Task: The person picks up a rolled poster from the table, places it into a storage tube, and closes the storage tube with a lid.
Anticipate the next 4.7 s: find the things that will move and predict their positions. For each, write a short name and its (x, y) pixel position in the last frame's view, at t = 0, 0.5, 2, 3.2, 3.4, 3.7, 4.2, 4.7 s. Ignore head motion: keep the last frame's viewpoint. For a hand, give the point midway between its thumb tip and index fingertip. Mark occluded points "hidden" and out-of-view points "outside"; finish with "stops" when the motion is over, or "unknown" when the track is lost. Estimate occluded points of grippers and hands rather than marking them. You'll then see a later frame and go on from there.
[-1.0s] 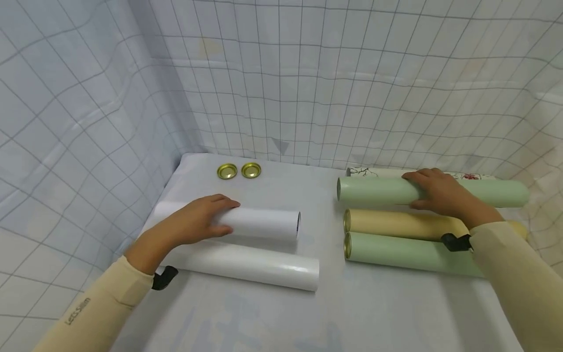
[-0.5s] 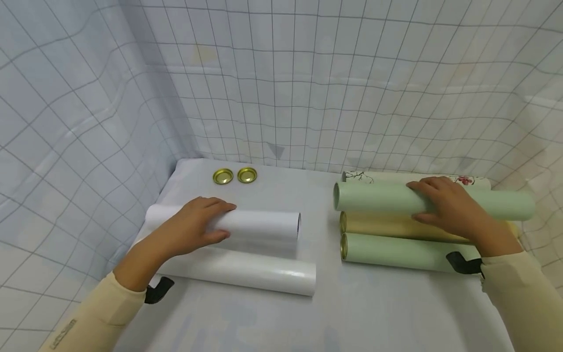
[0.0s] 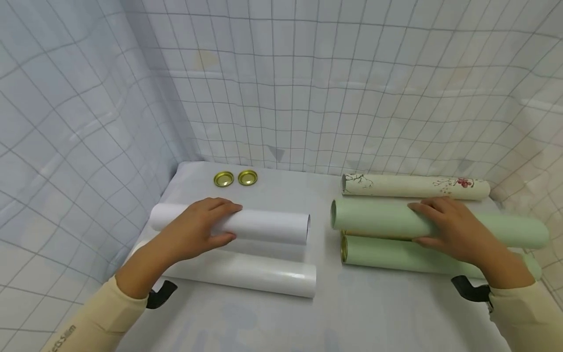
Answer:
matte white rolled poster: (231, 223) (243, 230) (243, 235) (244, 233) stops
light green storage tube: (440, 222) (436, 236) (431, 241) stops
left hand: (229, 223) (239, 229) (243, 234) (248, 234) stops
right hand: (401, 225) (400, 237) (395, 241) stops

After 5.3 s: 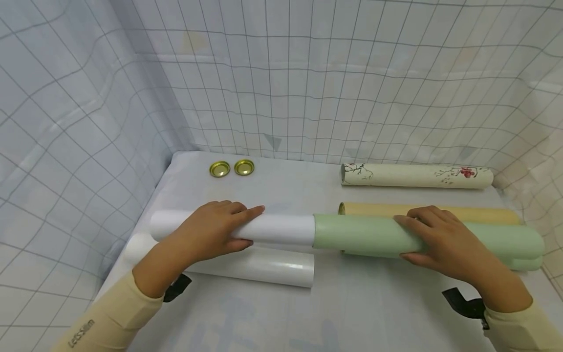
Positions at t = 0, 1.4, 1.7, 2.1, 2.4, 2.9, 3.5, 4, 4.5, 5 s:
matte white rolled poster: (238, 227) (250, 226) (256, 226) (262, 225) (263, 223) (262, 225) (266, 230) (272, 232) (276, 236) (280, 240)
light green storage tube: (430, 237) (430, 239) (431, 240) (436, 241) (438, 242) (439, 244) (440, 245) (437, 245) (433, 247) (428, 249)
left hand: (248, 227) (249, 227) (252, 227) (226, 223) (201, 217) (192, 221) (200, 229) (219, 230) (238, 235) (253, 241)
right hand: (390, 236) (389, 238) (389, 238) (395, 239) (397, 239) (399, 242) (399, 245) (396, 245) (392, 246) (388, 249)

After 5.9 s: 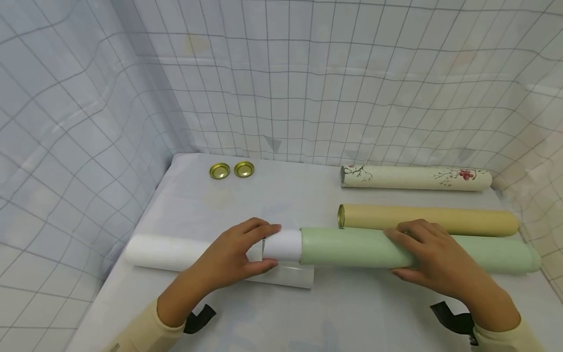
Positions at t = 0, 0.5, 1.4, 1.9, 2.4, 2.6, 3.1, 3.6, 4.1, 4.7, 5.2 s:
light green storage tube: (419, 250) (418, 250) (415, 252) (412, 253) (411, 251) (410, 250) (415, 249) (423, 253) (435, 260) (446, 267) (447, 268)
left hand: (270, 247) (271, 247) (271, 252) (279, 254) (281, 252) (280, 252) (256, 220) (240, 174) (245, 170) (239, 169) (242, 172)
right hand: (380, 251) (379, 250) (374, 253) (371, 253) (371, 251) (372, 251) (376, 250) (385, 251) (395, 258) (404, 265) (406, 266)

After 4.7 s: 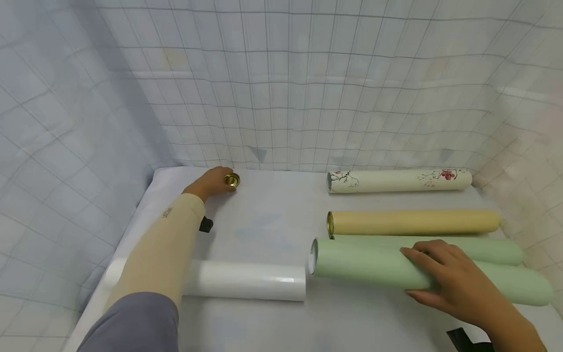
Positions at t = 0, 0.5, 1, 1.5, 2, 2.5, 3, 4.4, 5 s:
light green storage tube: (435, 271) (435, 272) (433, 270) (426, 267) (415, 267) (408, 266) (404, 262) stops
round gold metal lid: (231, 180) (233, 183) (234, 182) (236, 194) (232, 205) (237, 235) (256, 258) (271, 272) (270, 277)
left hand: (225, 180) (228, 183) (228, 181) (233, 194) (230, 205) (237, 233) (255, 257) (268, 272) (271, 273)
right hand: (394, 271) (396, 272) (394, 271) (387, 269) (377, 269) (372, 269) (370, 266) stops

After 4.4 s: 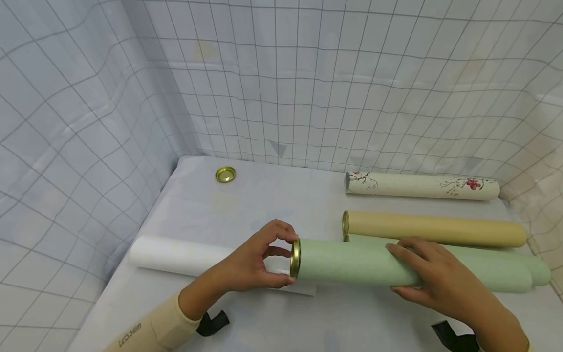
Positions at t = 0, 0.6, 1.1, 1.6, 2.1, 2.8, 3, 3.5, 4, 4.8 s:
round gold metal lid: (296, 258) (295, 263) (293, 260) (291, 261) (297, 259) (290, 259) (288, 261) (286, 259) (282, 254) (281, 251)
left hand: (286, 263) (287, 265) (285, 263) (285, 264) (293, 261) (285, 260) (282, 263) (280, 260) (277, 254) (273, 250)

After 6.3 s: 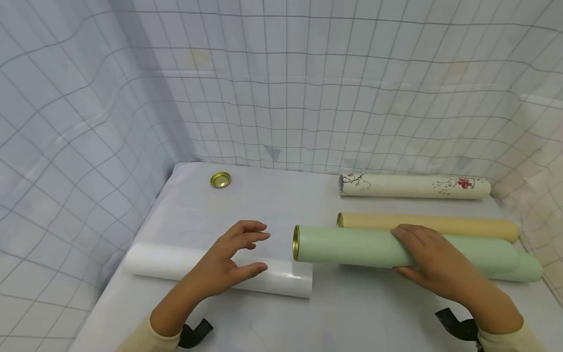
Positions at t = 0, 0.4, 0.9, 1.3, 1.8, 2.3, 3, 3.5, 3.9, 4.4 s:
light green storage tube: (410, 249) (413, 232) (424, 212) (428, 203) (434, 199) (429, 201) (429, 205) stops
round gold metal lid: (296, 243) (306, 230) (325, 208) (335, 199) (345, 194) (347, 199) (347, 203) stops
left hand: (260, 253) (238, 262) (207, 266) (199, 267) (200, 268) (197, 269) (201, 266) stops
right hand: (384, 249) (385, 234) (402, 216) (406, 205) (407, 200) (404, 201) (402, 201) (397, 189) (394, 181) (385, 183)

